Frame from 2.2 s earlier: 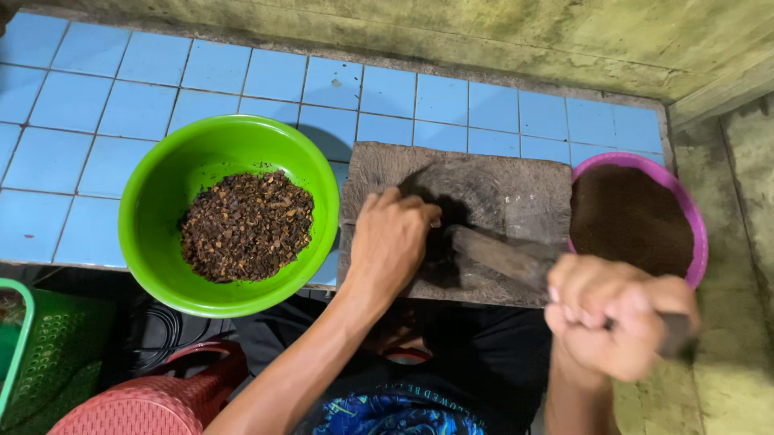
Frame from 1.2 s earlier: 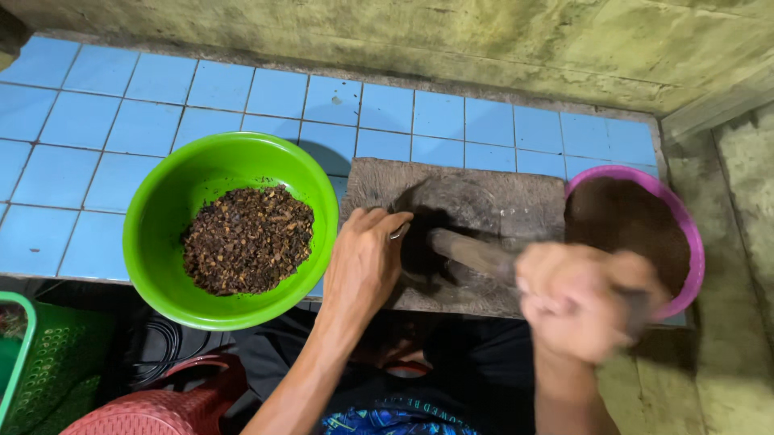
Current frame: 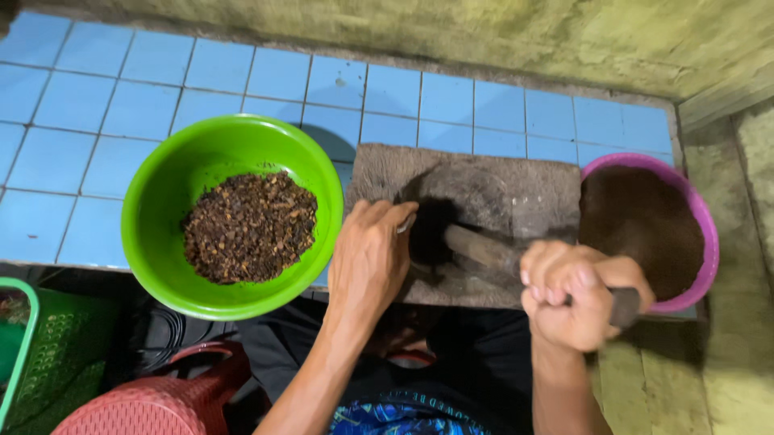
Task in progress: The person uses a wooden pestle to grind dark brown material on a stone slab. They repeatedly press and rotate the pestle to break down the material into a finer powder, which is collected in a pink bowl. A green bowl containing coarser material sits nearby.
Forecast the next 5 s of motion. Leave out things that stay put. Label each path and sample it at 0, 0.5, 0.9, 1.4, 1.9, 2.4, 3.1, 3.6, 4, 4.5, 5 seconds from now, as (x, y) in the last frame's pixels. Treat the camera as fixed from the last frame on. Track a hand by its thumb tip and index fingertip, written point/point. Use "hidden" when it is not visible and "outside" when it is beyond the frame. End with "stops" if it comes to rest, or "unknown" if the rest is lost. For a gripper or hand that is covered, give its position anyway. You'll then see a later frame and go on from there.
wooden pestle: (522, 266) (511, 249) (523, 265) (529, 233) (597, 294) (605, 327) (609, 317) (585, 320) stops
small metal spoon: (405, 225) (405, 225) (405, 222) (402, 220) hidden hidden hidden (402, 254) (408, 237) (440, 227) (437, 226)
left hand: (400, 226)/(416, 204) (406, 222)/(416, 206) (399, 228)/(413, 204) (408, 216)/(416, 203) (427, 227)/(437, 218) (450, 230)/(461, 228) (427, 237)/(440, 244) (402, 262)/(429, 243) (430, 242)/(444, 236) (442, 220)/(457, 210) (427, 229)/(442, 232)
right hand: (580, 272)/(567, 304) (554, 246)/(547, 282) (592, 268)/(582, 302) (577, 227)/(576, 258) (730, 342)/(702, 356) (753, 409)/(700, 412) (752, 404)/(716, 415) (712, 388)/(683, 399) (711, 392)/(684, 405) (716, 391)/(682, 398) (700, 395)/(671, 404)

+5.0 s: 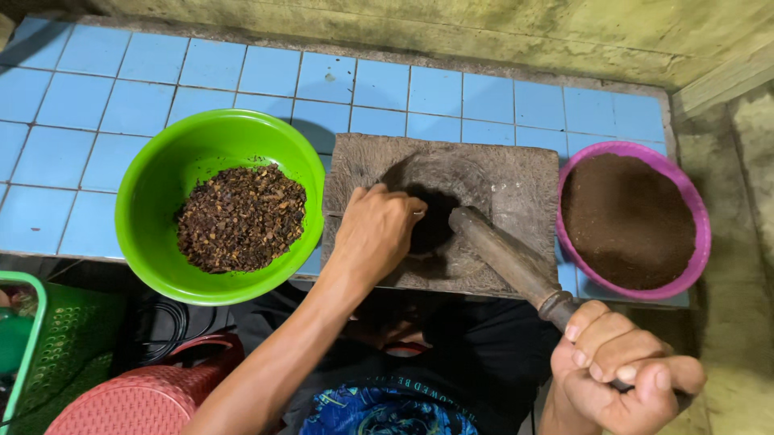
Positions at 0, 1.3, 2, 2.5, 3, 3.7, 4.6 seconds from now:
wooden pestle: (551, 301) (488, 227) (533, 218) (476, 210) (532, 236) (578, 301) (574, 305)
small metal spoon: (417, 214) (392, 203) (393, 196) (393, 198) (393, 197) hidden hidden
left hand: (407, 217)/(422, 219) (385, 209)/(402, 187) (396, 199)/(410, 189) (397, 194)/(407, 185) (391, 200)/(405, 185) (408, 227)/(423, 230) (421, 207)/(438, 203)
right hand: (659, 369)/(634, 379) (531, 218)/(529, 261) (628, 200)/(611, 244) (520, 182)/(535, 195) (634, 249)/(620, 270) (719, 376)/(685, 385) (705, 382)/(674, 391)

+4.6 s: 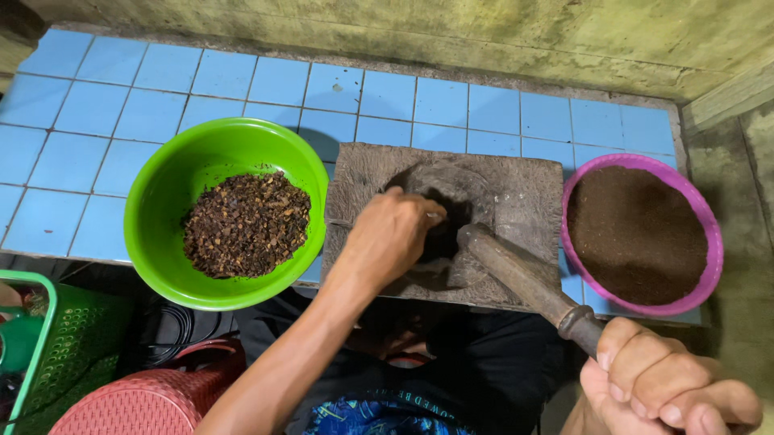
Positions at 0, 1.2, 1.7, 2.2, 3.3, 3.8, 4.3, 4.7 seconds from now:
wooden pestle: (573, 320) (475, 219) (496, 226) (498, 251) (573, 321) (578, 326) (534, 278) (448, 220)
small metal spoon: hidden (384, 203) (390, 201) (399, 210) (414, 202) (426, 221) (393, 211) (389, 207)
left hand: (421, 218)/(439, 214) (391, 202)/(409, 189) (394, 197)/(402, 191) (401, 206)/(411, 194) (400, 209)/(423, 203) (410, 222)/(431, 221) (387, 215)/(406, 198) (393, 204)/(405, 197)
right hand: (707, 405)/(675, 414) (503, 178)/(515, 210) (555, 215)/(564, 235) (553, 246)/(552, 276) (703, 398)/(667, 420) (692, 406)/(689, 426) (647, 305)/(638, 333) (459, 187)/(479, 215)

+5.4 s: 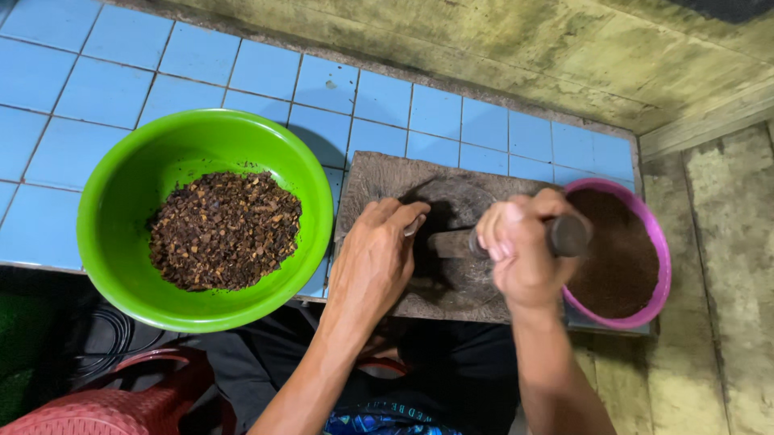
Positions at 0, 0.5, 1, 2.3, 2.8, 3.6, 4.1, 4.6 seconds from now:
wooden pestle: (484, 243) (604, 319) (612, 351) (595, 356) (591, 332) (531, 294) (528, 275) (551, 260)
small metal spoon: (414, 226) (419, 230) (429, 251) (440, 223) (419, 237) (421, 240) (424, 238) (412, 228)
left hand: (417, 223)/(430, 215) (412, 232)/(429, 217) (437, 255)/(449, 250) (423, 229)/(446, 219) (405, 246)/(431, 227) (420, 234)/(435, 223) (414, 238)/(429, 225) (403, 236)/(423, 215)
right hand: (516, 216)/(522, 232) (657, 378)/(718, 386) (744, 413)/(707, 427) (728, 424)/outside (716, 377)/(684, 398) (592, 290)/(586, 318) (594, 275)/(589, 297) (622, 275)/(614, 297)

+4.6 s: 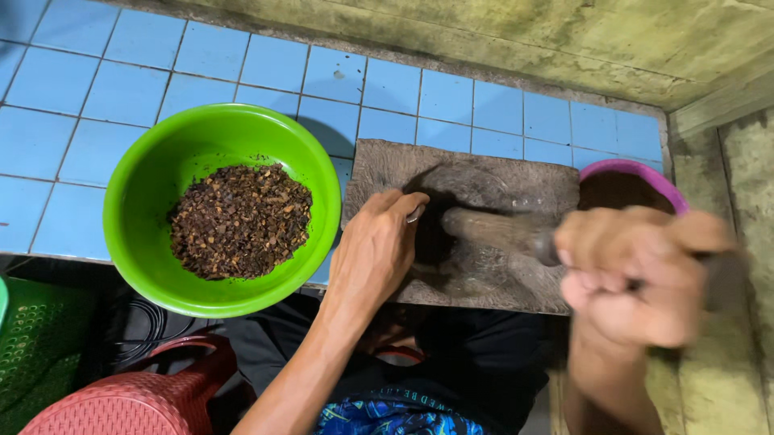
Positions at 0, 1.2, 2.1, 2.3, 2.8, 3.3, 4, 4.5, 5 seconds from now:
wooden pestle: (550, 240) (612, 339) (599, 337) (602, 320) (499, 244) (544, 261) (622, 325) (610, 340) (608, 341)
small metal spoon: (415, 214) (459, 230) (434, 217) (426, 210) (421, 205) (417, 214) (437, 218) (449, 221) (438, 234)
left hand: (406, 222)/(425, 201) (455, 230)/(467, 229) (425, 220)/(443, 212) (422, 217)/(439, 205) (425, 205)/(437, 201) (425, 207)/(437, 199) (451, 227)/(451, 227) (453, 223)/(460, 222) (437, 233)/(442, 230)
right hand: (623, 254)/(617, 278) (729, 404)/(702, 415) (725, 409)/(693, 418) (743, 375)/(703, 396) (531, 216)/(538, 244) (653, 244)/(617, 272) outside/(748, 419) outside outside

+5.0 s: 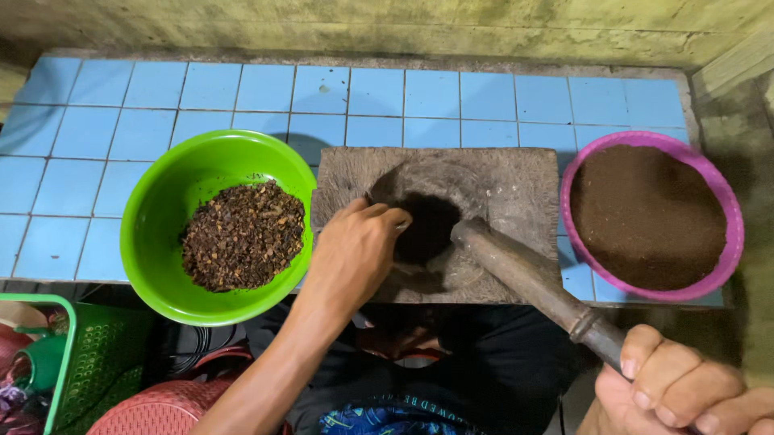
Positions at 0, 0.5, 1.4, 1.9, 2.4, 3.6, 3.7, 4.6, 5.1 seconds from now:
wooden pestle: (580, 323) (579, 321) (434, 216) (449, 224) (523, 267) (575, 324) (577, 323) (575, 324) (536, 279)
small metal spoon: (400, 226) (418, 220) (375, 200) (376, 208) (402, 215) (415, 222) (413, 218) (408, 211) (386, 205)
left hand: (397, 225)/(406, 221) (415, 222)/(421, 226) (372, 205)/(384, 188) (373, 205)/(382, 183) (397, 216)/(404, 216) (411, 221)/(420, 224) (416, 217)/(427, 214) (411, 211)/(417, 213) (379, 203)/(398, 191)
right hand: (770, 427)/(694, 424) (767, 429)/(698, 426) (492, 179)/(486, 216) (526, 214)/(515, 242) (534, 318)/(595, 318) outside/(708, 429) outside/(707, 429) outside/(702, 429) (721, 329)/(671, 332)

